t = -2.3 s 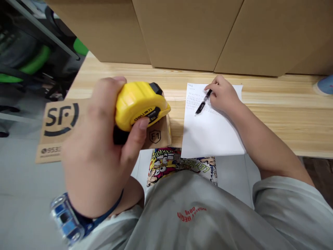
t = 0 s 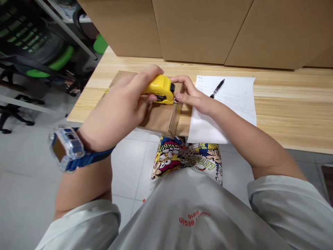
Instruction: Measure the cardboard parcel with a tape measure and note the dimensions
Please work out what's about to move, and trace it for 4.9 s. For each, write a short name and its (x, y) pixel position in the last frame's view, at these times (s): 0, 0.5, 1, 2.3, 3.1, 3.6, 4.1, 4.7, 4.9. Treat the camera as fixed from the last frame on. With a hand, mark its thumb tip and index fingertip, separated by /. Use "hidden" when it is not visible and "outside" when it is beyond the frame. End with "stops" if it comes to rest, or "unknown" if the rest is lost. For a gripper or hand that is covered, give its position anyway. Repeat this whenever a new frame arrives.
yellow tape measure: (160, 90) (93, 84) (66, 83) (155, 63) (121, 110) (112, 134) (104, 159) (122, 118) (135, 98)
small cardboard parcel: (151, 108) (139, 103) (138, 103) (155, 104) (146, 107) (136, 110) (133, 114) (143, 120) (149, 122)
left hand: (147, 99)/(159, 71) (93, 89)/(88, 66) (66, 89)/(49, 65) (152, 74)/(149, 50) (126, 129)/(113, 98) unknown
right hand: (174, 95)/(169, 83) (172, 101)/(170, 82) (173, 101)/(171, 82) (173, 101)/(163, 92) (172, 99)/(160, 90) (172, 102)/(162, 93) (168, 106)/(157, 91) (168, 107)/(156, 95) (169, 106)/(156, 95)

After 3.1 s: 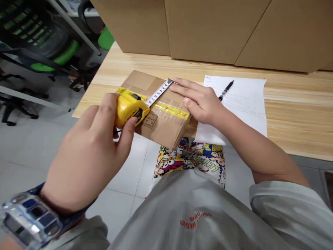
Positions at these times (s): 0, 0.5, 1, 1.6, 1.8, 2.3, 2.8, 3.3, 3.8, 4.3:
yellow tape measure: (131, 110) (122, 134) (112, 159) (132, 118) (146, 98) (162, 76) (154, 101) (147, 105) (139, 100) hidden
small cardboard parcel: (156, 108) (149, 108) (147, 111) (154, 117) (158, 120) (162, 119) (164, 118) (149, 115) (148, 104) hidden
right hand: (182, 100)/(168, 90) (181, 103)/(170, 93) (178, 106)/(166, 91) (178, 108)/(165, 95) (179, 107)/(165, 95) (178, 106)/(168, 96) (179, 106)/(168, 85) (177, 95)/(186, 105) (178, 93)/(180, 76) unknown

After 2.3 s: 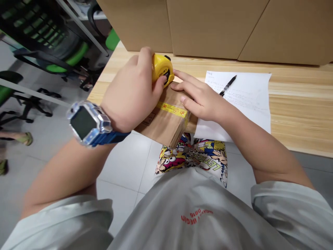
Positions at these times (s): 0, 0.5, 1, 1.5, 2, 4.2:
yellow tape measure: (162, 70) (152, 93) (145, 97) (137, 91) hidden hidden
small cardboard parcel: (161, 113) (163, 112) (148, 108) (147, 97) hidden (142, 93)
left hand: (161, 83)/(152, 61) (154, 109)/(144, 77) (150, 108)/(134, 84) (142, 108)/(118, 77) unknown
right hand: (176, 98)/(168, 90) (177, 98)/(168, 80) (175, 88)/(187, 100) (176, 85)/(180, 70) unknown

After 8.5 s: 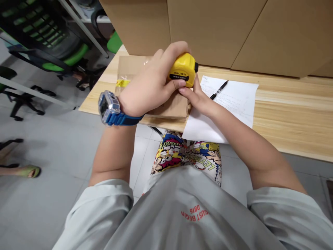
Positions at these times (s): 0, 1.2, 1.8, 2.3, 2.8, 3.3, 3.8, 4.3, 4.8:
yellow tape measure: (183, 70) (115, 84) (79, 92) (133, 84) (177, 77) (162, 75) (150, 69) (151, 78) (139, 93)
small cardboard parcel: (153, 94) (151, 97) (150, 98) (154, 100) (153, 98) (162, 103) (158, 105) (155, 114) (156, 113)
left hand: (177, 84)/(187, 52) (118, 101)/(108, 69) (83, 107)/(68, 79) (139, 99)/(129, 66) (176, 89)/(175, 59) (161, 87)/(154, 62) (153, 77)/(141, 61) (154, 84)/(144, 64) (143, 100)/(135, 82)
right hand: (172, 95)/(177, 71) (181, 92)/(168, 85) (181, 90)/(170, 85) (181, 91)/(169, 84) (187, 86)/(174, 66) (175, 106)/(171, 68) (175, 122)/(168, 89) (165, 101)/(162, 81) (170, 98)/(163, 80)

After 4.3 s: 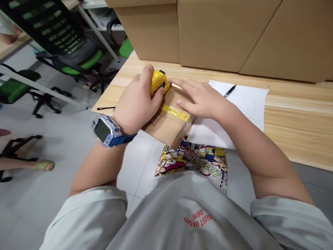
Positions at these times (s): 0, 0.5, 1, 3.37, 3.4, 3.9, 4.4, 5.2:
yellow tape measure: (160, 83) (148, 97) hidden (136, 86) (132, 83) (174, 71) (183, 74) (73, 78)
small cardboard parcel: (162, 117) (162, 116) (155, 111) (151, 103) (151, 103) (161, 104) (169, 114) (144, 101)
left hand: (162, 89)/(154, 69) (151, 104)/(145, 86) unknown
right hand: (172, 105)/(169, 85) (177, 102)/(171, 84) (177, 103)/(171, 85) (173, 100)/(184, 70) (173, 103)/(186, 67) (176, 120)/(191, 61) (180, 126)/(191, 76) (179, 123)/(177, 83)

